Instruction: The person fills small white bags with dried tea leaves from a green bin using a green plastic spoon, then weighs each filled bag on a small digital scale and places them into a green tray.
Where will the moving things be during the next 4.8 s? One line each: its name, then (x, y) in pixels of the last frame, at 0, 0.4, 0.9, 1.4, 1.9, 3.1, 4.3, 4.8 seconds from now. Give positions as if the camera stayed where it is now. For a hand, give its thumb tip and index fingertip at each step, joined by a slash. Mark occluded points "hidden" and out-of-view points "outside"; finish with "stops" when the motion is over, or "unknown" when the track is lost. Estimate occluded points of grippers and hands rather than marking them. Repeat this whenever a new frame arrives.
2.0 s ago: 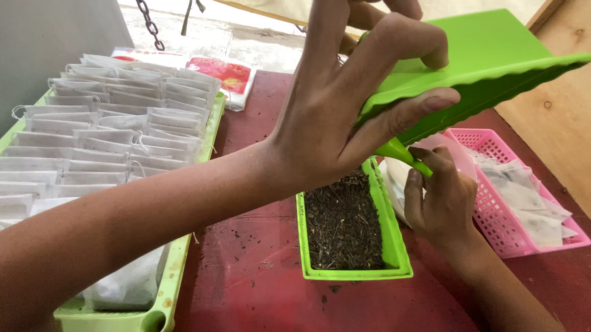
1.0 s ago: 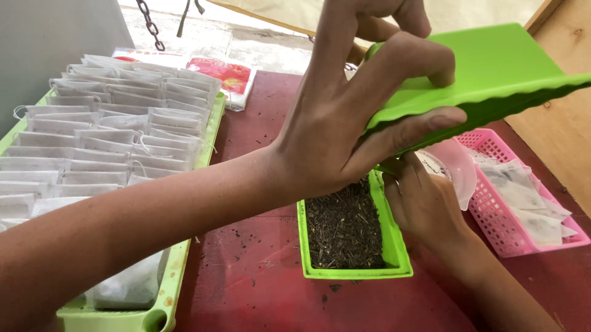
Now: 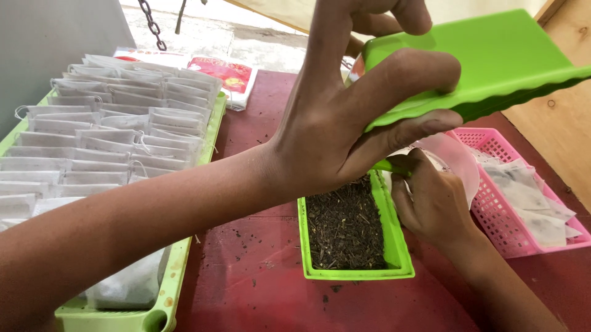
empty green plastic bin: (471, 69) (471, 66) (476, 67) (474, 64) (490, 60) (491, 65) (492, 103) (477, 68)
green plastic spoon: (386, 165) (389, 165) (417, 157) (416, 149) (398, 161) (406, 159) hidden (385, 135)
left hand: (454, 119)/(447, 81) (456, 118)/(453, 75) (461, 121)/(456, 81) (458, 119)/(451, 78) (467, 122)/(467, 71) (469, 120)/(470, 81) (476, 136)/(476, 91) (430, 48)/(434, 22)
right hand: (397, 178)/(401, 164) (401, 174)/(406, 164) (417, 168)/(425, 143) (418, 164)/(421, 147) (398, 171)/(405, 163) (418, 163)/(427, 192) (401, 174)/(409, 186) (414, 163)/(412, 154)

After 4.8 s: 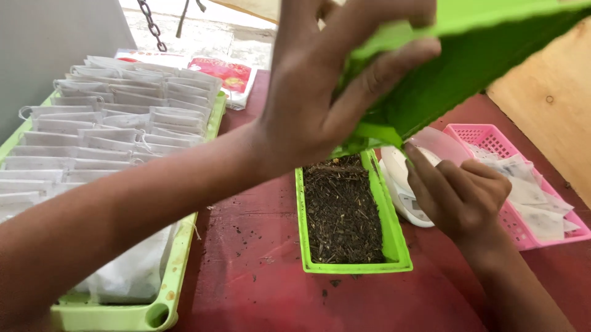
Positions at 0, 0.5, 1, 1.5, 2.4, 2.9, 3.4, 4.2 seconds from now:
empty green plastic bin: hidden (254, 109) (248, 175) (247, 210) (253, 195) stops
green plastic spoon: (383, 135) (425, 139) (369, 152) (368, 167) (353, 182) (363, 163) (364, 182) (369, 188)
left hand: (420, 47)/(425, 22) outside/(208, 19) (232, 80)/(226, 86) (263, 135)/(256, 126) (271, 140)/(280, 116) (317, 191)/(311, 167) (314, 192)/(312, 161) (338, 194)/(338, 155)
right hand: (412, 162)/(410, 153) (450, 162)/(450, 163) (392, 174)/(377, 157) (386, 181)/(380, 170) (377, 209)/(366, 198) (386, 186)/(368, 171) (386, 190)/(372, 184) (531, 170)/(521, 162)

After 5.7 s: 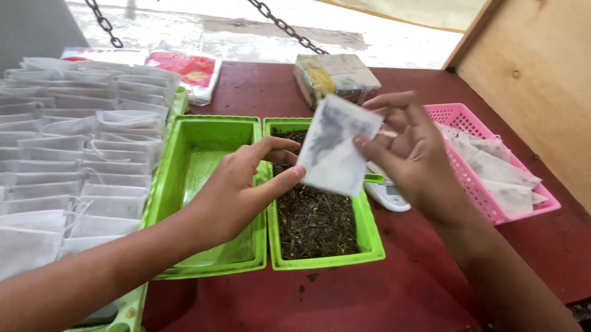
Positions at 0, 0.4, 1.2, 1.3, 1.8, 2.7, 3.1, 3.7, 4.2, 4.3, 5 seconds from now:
green plastic spoon: (369, 177) (369, 177) (369, 177) (369, 177) (369, 177) (340, 169) (330, 148) (316, 163) (313, 163) (313, 163) (326, 166)
white drawstring tea bag: (338, 146) (298, 174) (412, 120) (407, 109) (322, 148) (293, 184) (292, 168) (288, 185) (290, 185) (289, 194) (276, 169)
left hand: (299, 171)/(301, 151) (296, 169)/(283, 165) (400, 113)/(418, 112) (401, 112)/(407, 102) (299, 147)/(328, 134) (295, 163)/(300, 157) (288, 195)/(315, 149) (293, 210)/(309, 145) (290, 200)/(312, 151) (293, 213)/(313, 155) (282, 188)/(292, 138)
right hand: (358, 143)/(371, 111) (322, 164)/(317, 147) (423, 118)/(414, 124) (414, 117)/(406, 116) (363, 140)/(354, 141) (350, 174)/(351, 162) (352, 142)/(354, 143) (336, 180)/(325, 167) (319, 193)/(313, 195) (317, 196)/(310, 200) (340, 180)/(345, 164)

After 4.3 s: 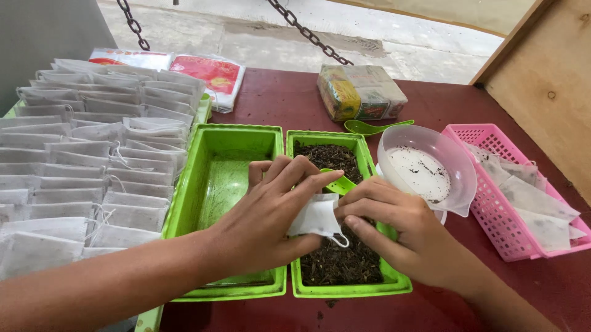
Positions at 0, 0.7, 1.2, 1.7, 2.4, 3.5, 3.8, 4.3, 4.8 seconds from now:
green plastic spoon: (342, 184) (351, 185) (361, 153) (351, 172) (357, 203) (374, 183) (374, 183) (374, 191) (371, 191)
white drawstring tea bag: (316, 216) (301, 186) (296, 181) (299, 185) stops
left hand: (317, 235)/(343, 177) (306, 206)/(320, 155) (298, 201)/(314, 153) (297, 207)/(316, 151) (300, 208)/(314, 155) stops
right hand: (347, 222)/(338, 224) (366, 201)/(372, 183) (390, 160)/(382, 151) (380, 175)/(367, 165) (364, 197)/(358, 194) (404, 154)/(391, 153) (403, 156)/(391, 153) (403, 156)/(386, 154) (401, 156)/(385, 155)

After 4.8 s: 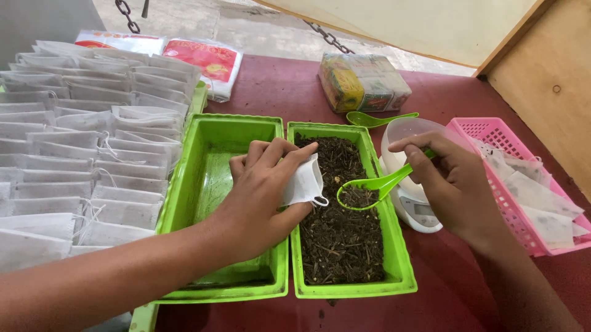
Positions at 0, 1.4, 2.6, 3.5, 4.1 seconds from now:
green plastic spoon: (377, 186) (346, 193) (357, 173) hidden hidden
white drawstring tea bag: (303, 182) (305, 196) (299, 170) (345, 183) (346, 166)
left hand: (303, 206)/(319, 150) (319, 225)/(333, 169) (298, 155)/(320, 154) (330, 206)/(330, 177) (332, 215)/(324, 197)
right hand: (410, 151)/(393, 150) (362, 213)/(366, 202) (379, 174)/(385, 172) (374, 196)/(365, 181) (362, 212)/(400, 179)

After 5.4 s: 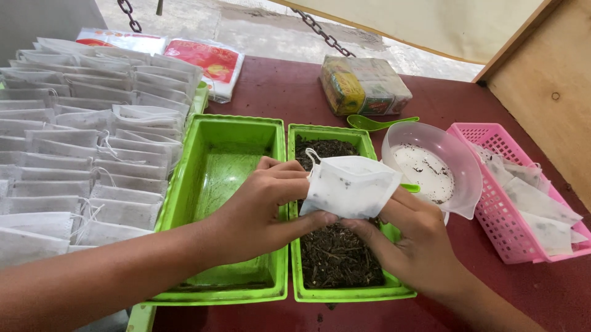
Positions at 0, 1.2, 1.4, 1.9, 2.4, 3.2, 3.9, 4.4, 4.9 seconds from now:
white drawstring tea bag: (349, 187) (338, 194) (343, 190) (351, 186) (362, 191) (423, 159) (416, 152) stops
left hand: (333, 219)/(311, 221) (325, 197)/(314, 199) (320, 192)/(312, 202) (334, 222)/(309, 213) (356, 209)/(332, 213) (423, 151)/(418, 137) (383, 117)/(348, 135) (383, 129)/(337, 145) (380, 141)/(336, 143)
right hand: (345, 222)/(345, 198) (357, 209)/(367, 216) (363, 208)/(371, 213) (350, 216)/(356, 196) (366, 219)/(371, 202) (453, 158)/(462, 146) (484, 135)/(494, 141) (467, 141)/(479, 157) (467, 140)/(477, 157)

